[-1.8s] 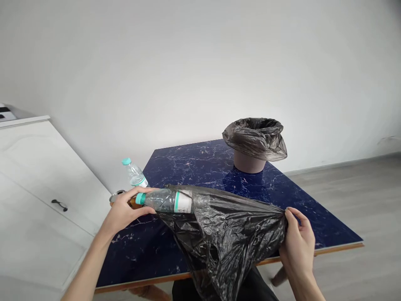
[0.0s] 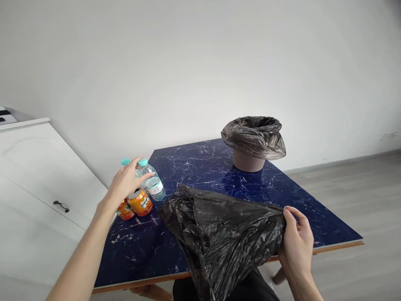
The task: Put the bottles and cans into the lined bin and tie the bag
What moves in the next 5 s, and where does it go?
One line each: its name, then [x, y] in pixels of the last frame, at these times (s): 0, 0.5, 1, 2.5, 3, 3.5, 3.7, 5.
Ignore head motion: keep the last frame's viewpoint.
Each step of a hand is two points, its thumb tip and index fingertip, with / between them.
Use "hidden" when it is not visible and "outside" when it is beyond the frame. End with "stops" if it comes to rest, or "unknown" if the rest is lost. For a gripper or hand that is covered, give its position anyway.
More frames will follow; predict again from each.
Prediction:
loose black plastic bag: [222, 234] [223, 234] [235, 234] [247, 233] [248, 246] [232, 242] [231, 242] [235, 239]
left hand: [152, 172]/[142, 158] [171, 192]/[170, 187] [193, 229]/[197, 230] [208, 211]/[210, 204] [210, 193]/[210, 177] [207, 219]/[211, 205] [215, 234]/[214, 206] [204, 222]/[202, 195]

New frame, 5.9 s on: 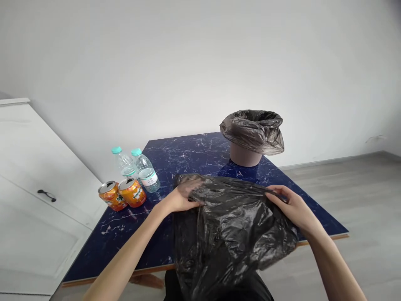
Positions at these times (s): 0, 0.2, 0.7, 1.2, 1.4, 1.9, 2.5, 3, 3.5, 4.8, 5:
loose black plastic bag: [233, 230] [239, 228] [238, 230] [239, 232] [231, 231] [214, 221] [210, 228] [208, 228] [208, 217] [205, 216] [204, 216]
left hand: [203, 203]/[205, 182] [198, 191]/[202, 186] [214, 212]/[218, 205] [221, 229]/[222, 210] [215, 232]/[214, 203] [190, 217]/[194, 196] outside/[186, 234] [169, 255]/[182, 253] [168, 203]/[165, 213] [192, 231]/[196, 202] [186, 230]/[190, 202]
right hand: [267, 193]/[267, 190] [276, 192]/[278, 190] [272, 198]/[276, 195] [277, 204]/[281, 191] [257, 217]/[249, 202] [248, 213]/[243, 195] [261, 245]/[241, 227] [252, 225]/[247, 228] [242, 204]/[247, 217] [212, 220]/[205, 201] [214, 219]/[207, 200]

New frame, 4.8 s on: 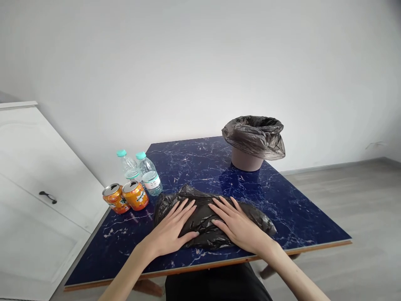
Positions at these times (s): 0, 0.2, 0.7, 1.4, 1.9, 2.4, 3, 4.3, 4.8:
loose black plastic bag: [208, 219] [207, 219] [207, 220] [205, 223] [213, 233] [224, 227] [239, 220] [236, 221] [226, 207]
left hand: [196, 234]/[199, 205] [190, 233]/[193, 205] [187, 239]/[190, 209] [175, 242]/[180, 217] [167, 255]/[179, 235] [197, 263]/[205, 237] [228, 238]/[228, 228] [226, 244]/[227, 214] [207, 238]/[207, 210]
right hand: [215, 223]/[208, 204] [217, 222]/[210, 203] [220, 225]/[211, 205] [220, 224]/[212, 205] [216, 274]/[190, 244] unknown

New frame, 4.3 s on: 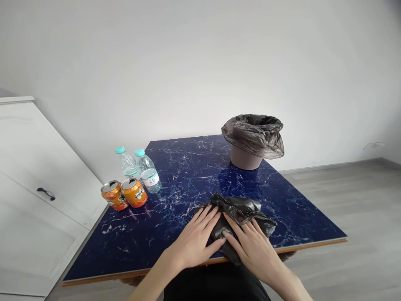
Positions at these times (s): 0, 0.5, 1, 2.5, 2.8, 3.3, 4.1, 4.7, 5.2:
loose black plastic bag: [234, 219] [224, 206] [206, 192] [208, 191] [208, 191] [221, 165] [232, 161] stops
left hand: [224, 242]/[225, 212] [205, 235]/[206, 209] [203, 235]/[202, 208] [202, 235]/[202, 213] [200, 234]/[202, 214] [200, 233]/[201, 212] [201, 233]/[201, 213] [201, 233]/[201, 213] [190, 227]/[190, 208]
right hand: [226, 235]/[223, 212] [221, 218]/[215, 199] [214, 182]/[210, 181] [301, 195]/[296, 170] [205, 230]/[203, 211] [220, 183]/[223, 176] [223, 174]/[230, 170] [220, 177]/[229, 170] [207, 214]/[209, 196]

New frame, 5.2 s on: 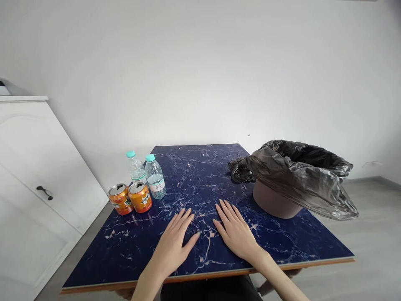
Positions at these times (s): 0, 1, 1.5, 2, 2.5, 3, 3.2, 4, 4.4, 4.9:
left hand: [197, 235]/[196, 215] [187, 236]/[189, 216] stops

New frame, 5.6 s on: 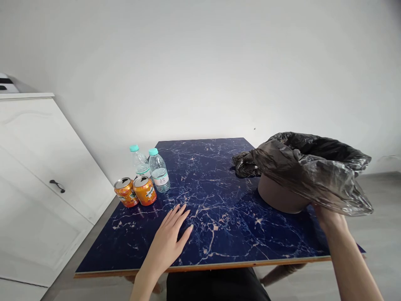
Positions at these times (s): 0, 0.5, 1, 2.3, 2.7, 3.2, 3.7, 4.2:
small bin lined with a black bag: [299, 173] [286, 172] [264, 174] [225, 179] stops
left hand: [191, 228]/[192, 210] [191, 228]/[192, 210] [191, 228]/[191, 210] [190, 229]/[191, 209] [189, 229]/[190, 210] [188, 229]/[190, 210] [189, 229]/[190, 211] [186, 218]/[189, 204]
right hand: [310, 184]/[304, 179] [300, 188]/[300, 185] [284, 180]/[286, 169] [270, 180]/[266, 179] [281, 145]/[277, 141] [245, 134]/[239, 130] [245, 144]/[236, 136] [246, 144]/[237, 135]

